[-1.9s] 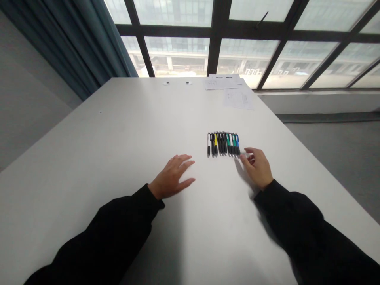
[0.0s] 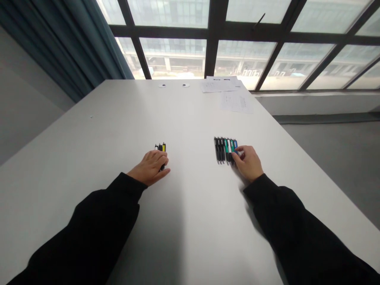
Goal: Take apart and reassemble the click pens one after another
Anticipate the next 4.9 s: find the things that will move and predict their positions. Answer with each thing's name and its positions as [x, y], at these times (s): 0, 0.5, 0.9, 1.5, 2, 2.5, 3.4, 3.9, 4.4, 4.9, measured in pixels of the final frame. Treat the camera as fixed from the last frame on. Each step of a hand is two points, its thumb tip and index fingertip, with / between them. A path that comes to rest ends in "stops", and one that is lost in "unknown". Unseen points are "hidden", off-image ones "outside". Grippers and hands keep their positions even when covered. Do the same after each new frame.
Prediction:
pair of black click pens: [218, 150] [218, 150] [218, 150] [218, 150] [218, 149] [217, 149] [179, 157] [178, 158] stops
black click pen: [222, 150] [222, 150] [222, 150] [222, 150] [222, 149] [221, 149] [181, 165] [180, 164] [179, 161] [188, 159]
left hand: [168, 169]/[166, 167] [166, 171]/[165, 166] [174, 172]/[173, 162] [228, 168]/[229, 156] [230, 166]/[228, 156] [228, 165]/[227, 156] [184, 179]/[185, 172] [179, 170]/[184, 165] [173, 164]/[180, 161] [183, 169]/[181, 165]
right hand: [234, 153]/[236, 152] [234, 153]/[236, 152] [235, 152]/[236, 151] [236, 152]/[237, 151] [237, 152]/[237, 151] [236, 153]/[236, 151] [220, 166]/[218, 163] [182, 168]/[183, 167] [183, 176]/[183, 174] [188, 169]/[190, 166]

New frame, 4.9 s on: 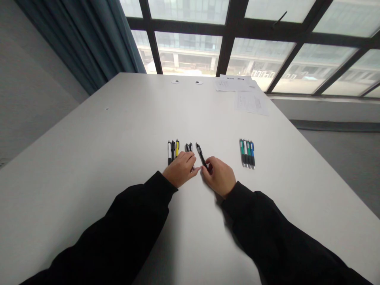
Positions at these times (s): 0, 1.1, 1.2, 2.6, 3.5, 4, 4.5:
black click pen: [202, 157] [203, 157] [203, 157] [197, 156] [192, 154] [191, 153] [189, 150]
left hand: [199, 167]/[197, 163] [189, 164]/[195, 155] [190, 164]/[195, 158] [191, 169]/[194, 165] [187, 168]/[190, 161] [185, 168]/[190, 161] [193, 167]/[198, 163]
right hand: [204, 167]/[205, 164] [204, 168]/[203, 163] [204, 168]/[203, 163] [200, 172]/[198, 160] [194, 170]/[193, 162] [195, 169]/[192, 163] [209, 169]/[204, 164]

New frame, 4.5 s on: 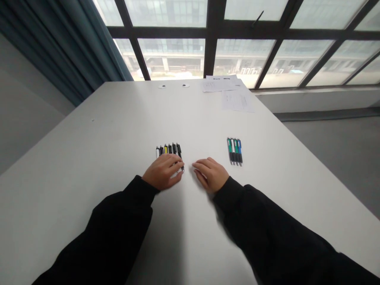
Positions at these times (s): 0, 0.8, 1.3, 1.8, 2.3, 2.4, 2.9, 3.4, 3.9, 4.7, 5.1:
black, green and white click pens: [231, 151] [231, 149] [225, 150] [195, 153] [187, 155] stops
green click pen: [237, 152] [237, 152] [237, 150] [237, 149] [237, 148] [236, 148] [234, 147] [204, 148] [190, 152] stops
blue click pen: [240, 152] [240, 152] [240, 150] [241, 149] [240, 147] [240, 147] [237, 147] [207, 149] [194, 151] stops
left hand: [180, 171]/[185, 166] [240, 168]/[239, 154] [234, 167]/[231, 159] [204, 171]/[201, 162] [195, 172]/[192, 163] [194, 172]/[191, 163] [194, 173]/[191, 160] [189, 171]/[187, 160] [182, 175]/[175, 154] [184, 179]/[182, 157] [184, 179]/[183, 158]
right hand: [196, 171]/[191, 167] [241, 153]/[239, 150] [239, 154]/[238, 152] [234, 153]/[243, 151] [235, 149]/[239, 148] [235, 150]/[239, 150] [234, 150]/[235, 150] [206, 153]/[206, 152] [190, 153]/[192, 154] stops

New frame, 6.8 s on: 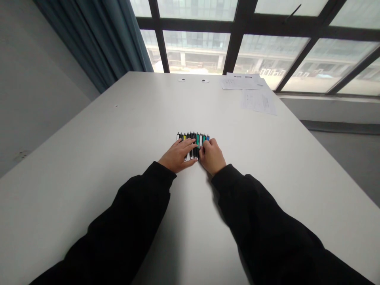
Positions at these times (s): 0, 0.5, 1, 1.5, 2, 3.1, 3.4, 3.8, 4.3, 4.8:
left hand: [195, 160]/[197, 147] [179, 231]/[188, 195] [200, 215]/[206, 195] [203, 236]/[211, 188] [203, 237]/[208, 187] [207, 230]/[209, 186] [205, 229]/[208, 187] [205, 228]/[207, 187] [201, 196]/[200, 182] [207, 163]/[205, 160]
right hand: [202, 147]/[201, 148] [237, 197]/[235, 181] [241, 230]/[235, 193] [239, 236]/[234, 190] [237, 236]/[232, 189] [237, 228]/[233, 188] unknown

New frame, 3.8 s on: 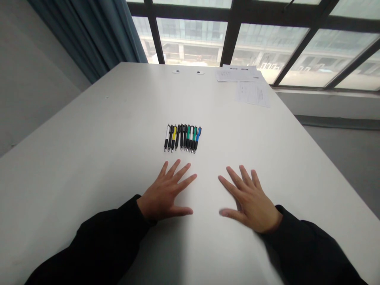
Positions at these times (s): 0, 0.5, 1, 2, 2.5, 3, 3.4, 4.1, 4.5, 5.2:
blue click pen: [198, 139] [198, 139] [199, 138] [211, 152] [211, 145] [211, 144] [211, 146] [211, 147] stops
left hand: [190, 215]/[195, 176] [188, 185]/[189, 172] [196, 154]/[195, 151] [196, 157]/[201, 155] [195, 148]/[193, 145] [191, 144]/[190, 144] [191, 143]/[189, 147] [190, 143]/[189, 152] [190, 143]/[190, 154] [191, 143]/[188, 158]

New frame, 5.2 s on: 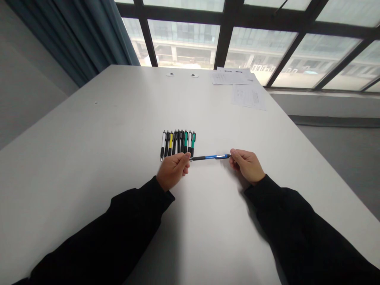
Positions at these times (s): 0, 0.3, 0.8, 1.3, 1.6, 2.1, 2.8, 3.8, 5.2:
blue click pen: [211, 158] [211, 158] [212, 158] [212, 154] [199, 168] [185, 198] [184, 176] [182, 176] [181, 183]
left hand: [190, 153]/[187, 168] [191, 153]/[187, 171] [192, 155]/[189, 171] [195, 157]/[192, 156] [190, 155]/[193, 156] [210, 186]/[204, 191] [207, 182]/[202, 186] [205, 173]/[195, 193] [204, 180]/[192, 193]
right hand: [231, 149]/[231, 164] [231, 149]/[233, 168] [231, 149]/[232, 165] [229, 155]/[229, 155] [207, 191]/[216, 193] [207, 185]/[212, 198] [213, 176]/[211, 197] [207, 182]/[206, 192] [205, 182]/[210, 192]

